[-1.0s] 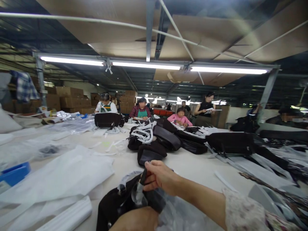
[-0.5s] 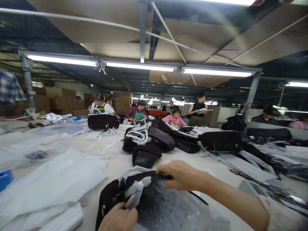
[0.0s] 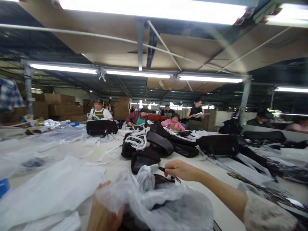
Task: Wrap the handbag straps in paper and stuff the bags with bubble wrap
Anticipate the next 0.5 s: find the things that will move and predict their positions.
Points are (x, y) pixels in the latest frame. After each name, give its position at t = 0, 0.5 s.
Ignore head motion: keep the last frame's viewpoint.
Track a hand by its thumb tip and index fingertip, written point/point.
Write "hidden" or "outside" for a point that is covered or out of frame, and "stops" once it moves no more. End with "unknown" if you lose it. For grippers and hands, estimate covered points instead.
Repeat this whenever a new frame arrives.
black handbag with paper-wrapped straps: (154, 209) (135, 223)
clear bubble wrap stuffing: (148, 200) (137, 189)
right hand: (166, 172)/(167, 178) (153, 222)/(147, 165)

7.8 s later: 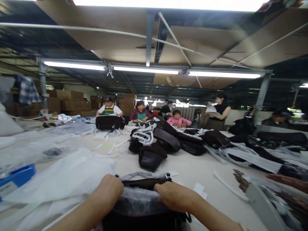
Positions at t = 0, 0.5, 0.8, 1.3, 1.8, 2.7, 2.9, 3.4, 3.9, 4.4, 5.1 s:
black handbag with paper-wrapped straps: (144, 215) (147, 216) (148, 218) (141, 208) (145, 209) (136, 202) (137, 201) (144, 203) (141, 203) (155, 207) (155, 204)
clear bubble wrap stuffing: (137, 200) (152, 201) (123, 189) (129, 191) hidden hidden hidden hidden hidden hidden hidden
right hand: (162, 199)/(156, 196) (169, 199)/(160, 191) (168, 190)/(162, 192) (192, 208)/(194, 214) (161, 193)/(152, 176) (181, 191)/(174, 183) (180, 185)/(176, 186) (192, 166)/(184, 161) (180, 197)/(181, 192) (189, 195)/(184, 188) (192, 189)/(189, 184)

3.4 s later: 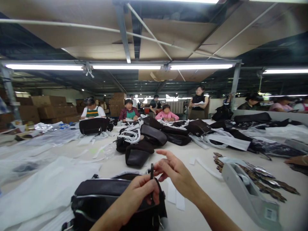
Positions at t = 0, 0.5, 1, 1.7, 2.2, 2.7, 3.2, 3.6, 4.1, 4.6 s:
black handbag with paper-wrapped straps: (116, 205) (119, 205) (133, 206) (135, 203) (135, 208) (134, 210) (129, 195) (133, 191) (130, 192) (138, 176)
left hand: (159, 178)/(159, 194) (151, 172)/(149, 183) (124, 162)/(117, 171) (84, 171)/(88, 168) (112, 173)/(113, 174) (120, 163)/(119, 153) (114, 160)/(119, 162) (109, 177)/(115, 176) (102, 184)/(110, 187) (124, 191)/(126, 179)
right hand: (160, 160)/(156, 155) (157, 191)/(159, 186) (165, 187)/(163, 181) (170, 181)/(169, 176) (190, 203)/(186, 202) unknown

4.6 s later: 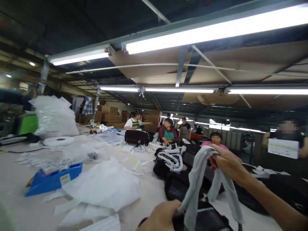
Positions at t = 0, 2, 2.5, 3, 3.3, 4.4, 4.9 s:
black handbag with paper-wrapped straps: (197, 223) hidden hidden outside outside (191, 230) (199, 230)
white paper strip: hidden hidden (147, 163) (167, 148) outside (211, 183) (226, 185)

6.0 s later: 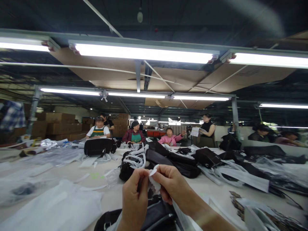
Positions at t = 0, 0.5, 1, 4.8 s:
black handbag with paper-wrapped straps: (149, 218) (145, 218) (144, 220) (128, 223)
white paper strip: (154, 178) (152, 173) (152, 165) (159, 173)
left hand: (146, 176)/(149, 178) (144, 173)/(149, 176) (149, 176)/(153, 177) (156, 194)/(152, 201)
right hand: (149, 170)/(153, 181) (149, 161)/(151, 167) (150, 147)/(152, 151) (163, 192)/(165, 197)

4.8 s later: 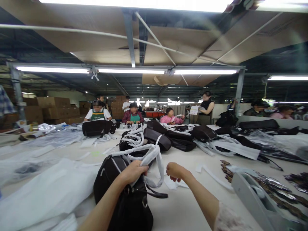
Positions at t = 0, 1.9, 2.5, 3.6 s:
white paper strip: (155, 150) (143, 144) (148, 167) (150, 163)
left hand: (151, 169)/(147, 176) (145, 159)/(144, 160) (156, 174)/(161, 164) (158, 187)/(161, 189)
right hand: (159, 166)/(161, 170) (167, 167)/(172, 170) (181, 184)/(178, 176) (173, 185)/(172, 178)

